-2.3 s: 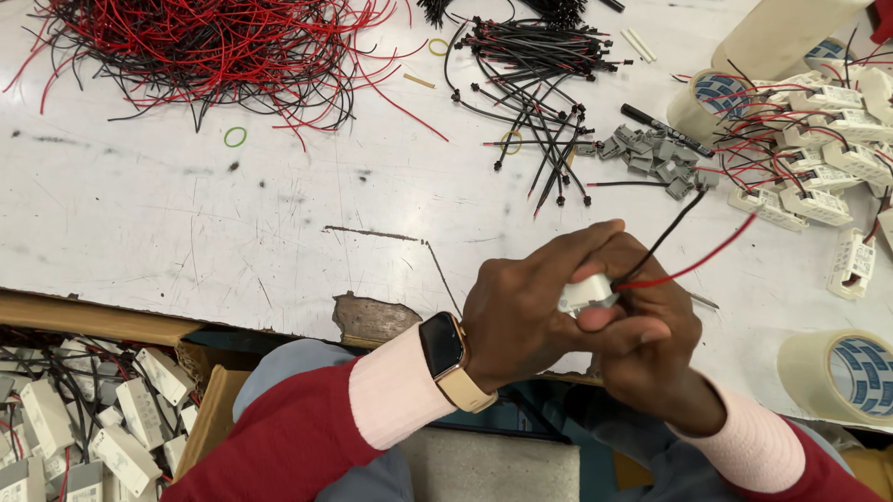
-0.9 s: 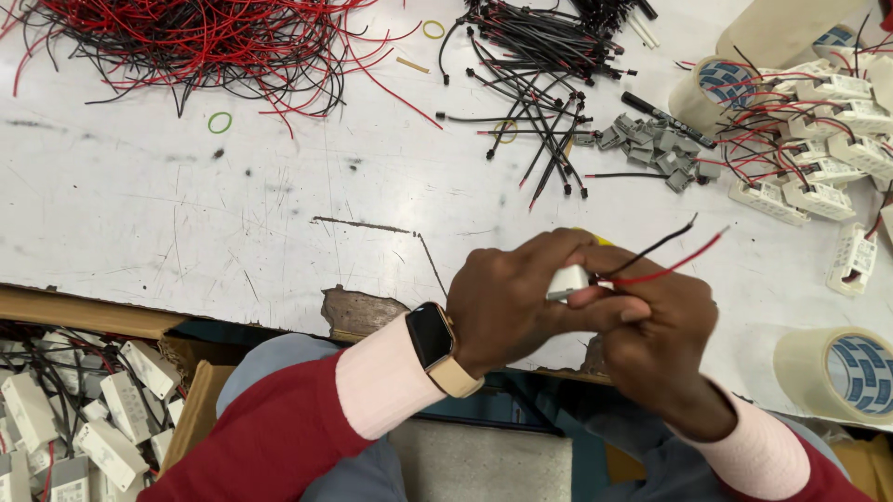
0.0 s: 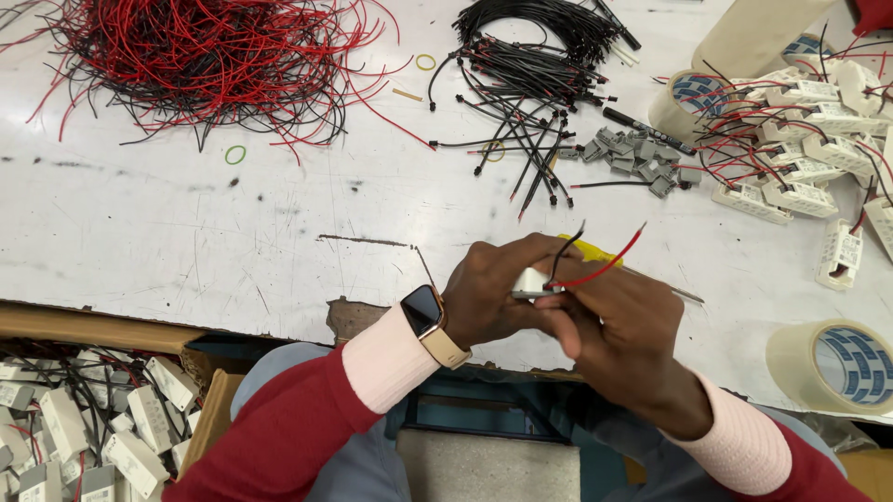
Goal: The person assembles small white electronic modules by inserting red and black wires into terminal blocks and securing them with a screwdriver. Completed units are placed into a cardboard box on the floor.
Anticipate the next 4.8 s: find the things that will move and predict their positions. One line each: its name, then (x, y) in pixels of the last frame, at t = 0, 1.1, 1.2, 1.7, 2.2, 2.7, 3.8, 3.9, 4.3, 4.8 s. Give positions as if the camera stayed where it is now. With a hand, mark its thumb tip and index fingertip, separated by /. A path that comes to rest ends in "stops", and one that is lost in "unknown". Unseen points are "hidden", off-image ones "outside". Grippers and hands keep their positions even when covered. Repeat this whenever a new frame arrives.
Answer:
white electronic module with red and black wires: (532, 284) (499, 245) (511, 259) (509, 252) (521, 265) stops
black connector cable: (614, 183) (614, 183) (614, 183) (599, 196) (585, 187) (501, 242) (520, 211) (527, 217) stops
left hand: (575, 313)/(573, 244) (505, 261)/(505, 229) (512, 271)/(516, 242) (509, 269)/(514, 241) (554, 225)/(552, 207) (525, 205)/(533, 207) (514, 212)/(522, 224) (520, 219)/(528, 232) (520, 217)/(529, 242) (516, 216)/(531, 241)
right hand: (540, 295)/(550, 262) (592, 285)/(583, 269) (625, 236)/(615, 228) (618, 194)/(612, 185) (593, 187)/(583, 182) (570, 202)/(562, 191) (551, 226)/(549, 218) (545, 227)/(547, 217) (561, 221)/(558, 229) (546, 225)/(553, 216)

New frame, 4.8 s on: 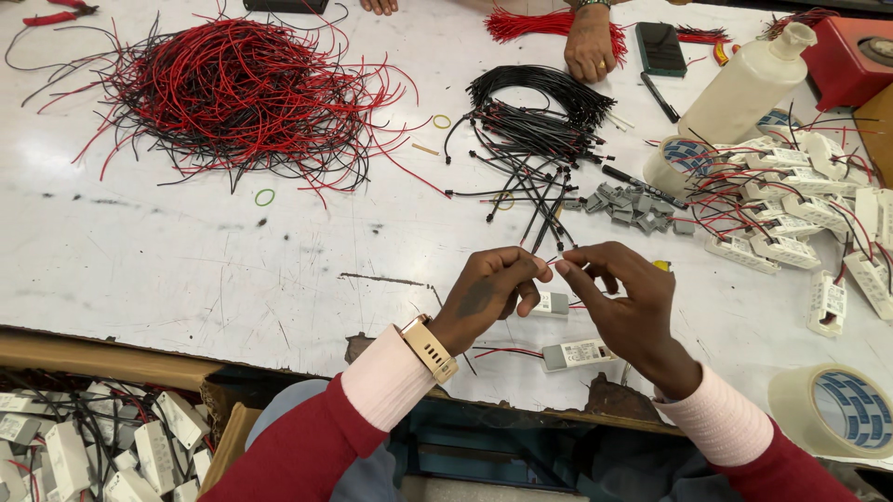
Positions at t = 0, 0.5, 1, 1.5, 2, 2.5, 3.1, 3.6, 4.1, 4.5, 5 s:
yellow-handled screwdriver: (661, 269) (661, 269) (661, 269) (661, 269) (661, 269) (661, 269) (663, 315) (666, 283) (651, 264) (632, 266) (611, 270)
black connector cable: (547, 264) (548, 262) (519, 257) (520, 273) (529, 264) (541, 263) (516, 275) (511, 291) (513, 296) (517, 301) (527, 311)
left hand: (535, 257)/(548, 282) (538, 258)/(547, 282) (516, 259)/(515, 258) (520, 278)/(512, 279) (528, 271)/(529, 269) (540, 273)/(537, 273) (528, 282)/(523, 282) (516, 299)/(508, 298) (521, 304)/(511, 307) (519, 313)/(517, 304) (523, 317)/(517, 316)
right hand: (562, 267)/(569, 259) (562, 270)/(565, 267) (543, 318)/(537, 292) (555, 322)/(545, 295) (544, 283)/(535, 275) (559, 264)/(550, 268) (652, 277)/(688, 278) (649, 252)/(665, 240) (684, 214)/(667, 212) (708, 208)/(660, 261) (647, 219)/(622, 261)

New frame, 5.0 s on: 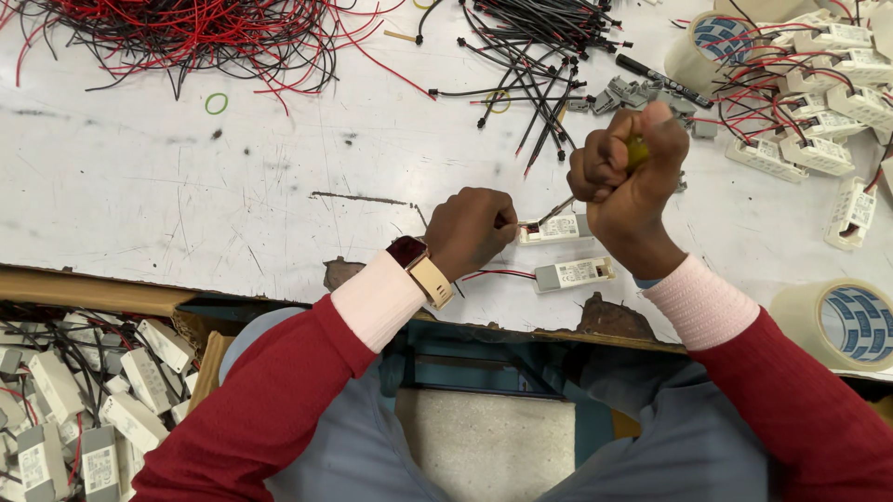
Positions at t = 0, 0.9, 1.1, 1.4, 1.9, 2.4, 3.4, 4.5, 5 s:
yellow-handled screwdriver: (614, 170) (597, 172) (598, 169) (599, 168) (598, 167) (598, 167) (597, 180) (598, 192) (603, 197)
black connector cable: (518, 224) (522, 223) (523, 226) (522, 226) (523, 225) (523, 227) (522, 224) (498, 225) (505, 222)
left hand: (514, 232)/(508, 231) (521, 229)/(506, 227) (522, 230)/(507, 228) (520, 233)/(505, 231) (522, 231)/(506, 229) (520, 233)/(508, 234) (520, 233)/(512, 233) (501, 221)/(487, 221) (505, 224)/(504, 224)
right hand: (663, 108)/(628, 163) (646, 110)/(616, 167) (639, 106)/(616, 160) (646, 100)/(620, 158) (641, 102)/(618, 156) (640, 103)/(616, 162) (636, 114)/(610, 161) (576, 204)/(598, 191) (577, 208)/(596, 192)

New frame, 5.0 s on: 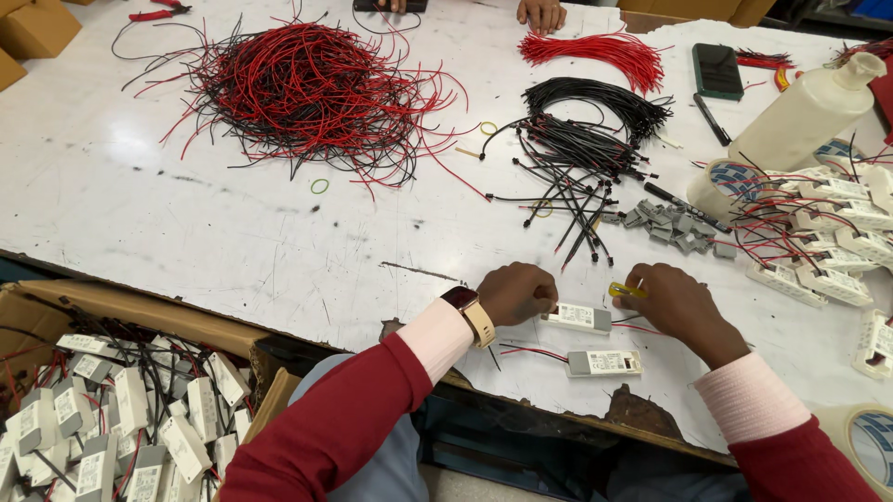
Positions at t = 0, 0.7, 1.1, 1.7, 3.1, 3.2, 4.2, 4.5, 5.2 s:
white electronic module with red and black wires: (575, 318) (575, 318) (575, 318) (575, 318) (588, 314) (585, 314) (630, 269) (615, 258) (631, 270)
yellow-handled screwdriver: (642, 296) (696, 294) stops
black connector cable: (550, 307) (548, 307) (550, 304) (547, 303) (546, 308) (546, 309) (550, 197) (581, 200) (612, 231)
small grey plastic cap: hidden hidden hidden (667, 230) (567, 312) (565, 311) (611, 258) (614, 272) (628, 285)
left hand: (550, 309)/(548, 309) (550, 302)/(546, 304) (550, 305)/(547, 304) (546, 306)/(544, 303) (544, 309)/(542, 303) (541, 311)/(542, 309) (600, 291)/(586, 264) (614, 283)/(614, 240) (618, 284)/(627, 251)
right hand: (616, 305)/(635, 293) (695, 271)/(694, 263) (708, 237)/(713, 229) (660, 234)/(680, 238) (568, 323)/(564, 300) (565, 324)/(561, 301) (604, 279)/(626, 255) (604, 287)/(630, 243) (639, 283)/(635, 260)

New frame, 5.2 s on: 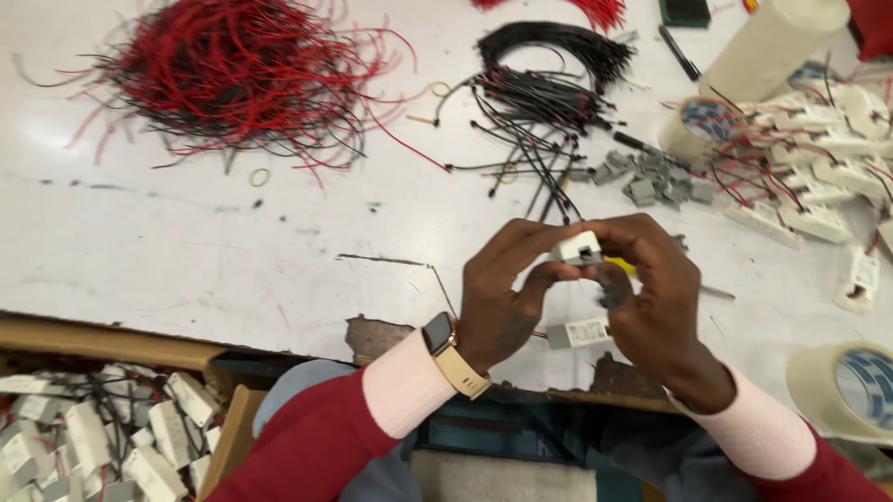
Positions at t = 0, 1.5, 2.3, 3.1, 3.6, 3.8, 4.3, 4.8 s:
white electronic module with red and black wires: (579, 251) (578, 318) (561, 340) (575, 324) (477, 227) (469, 254) (39, 264) (41, 421)
white electronic module with red and black wires: (580, 333) (580, 333) (580, 333) (580, 333) (580, 333) (573, 340) (569, 323) (580, 298)
black connector cable: (561, 202) (751, 331) (674, 427) (735, 367) (507, 173) (508, 182) (29, 204) hidden
small grey plastic cap: (583, 261) (583, 332) hidden hidden (493, 215) (482, 229) (25, 249) hidden
left hand: (571, 262)/(577, 226) (630, 358)/(603, 246) (619, 401)/(616, 275) (616, 384)/(622, 248) (520, 241)/(508, 223) (504, 239)/(490, 227) (49, 267)/(39, 245) (37, 430)/(41, 403)
right hand: (597, 255)/(589, 231) (558, 340)/(578, 298) (546, 350)/(563, 315) (555, 335)/(578, 299) (579, 321)/(573, 290) (577, 365)/(564, 326) (569, 343)/(568, 323) (573, 322)/(573, 286)

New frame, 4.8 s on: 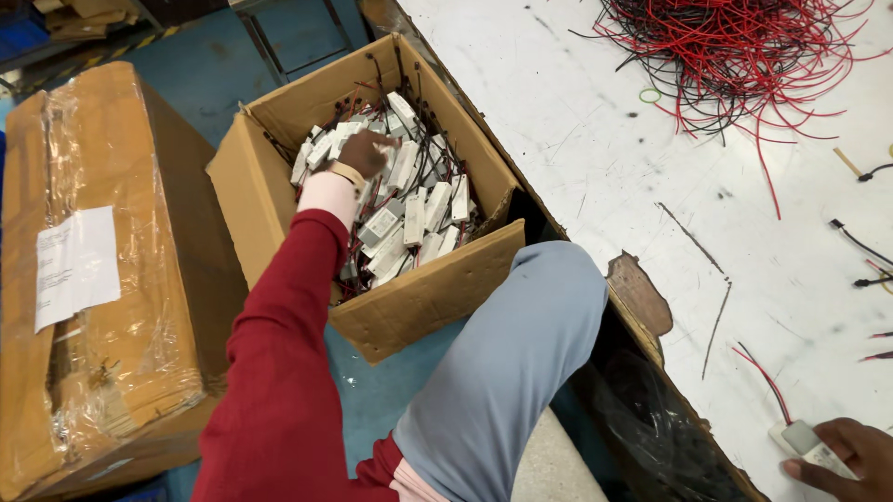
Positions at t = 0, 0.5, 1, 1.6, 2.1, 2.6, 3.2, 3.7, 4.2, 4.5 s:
white electronic module with red and black wires: (816, 453) (790, 420) (807, 424) (836, 437) (839, 439) (872, 424) (854, 411) (810, 388) (830, 363) (811, 375)
small grey plastic cap: hidden hidden hidden outside outside (859, 399) outside (836, 417) outside outside
left hand: (381, 154)/(393, 141) (668, 160)/(693, 136) (771, 249)/(842, 241) (785, 375)/(779, 366) (794, 383)/(784, 381) (805, 382)/(798, 375) (809, 400)/(860, 392) (805, 353)/(849, 384) (792, 380)/(838, 342) (777, 379)/(818, 365)
right hand: (780, 462)/(809, 436) (760, 426)/(782, 402) (789, 428)/(807, 399) outside outside (841, 413)/(858, 379) (888, 475)/outside (809, 440)/(824, 409) outside outside

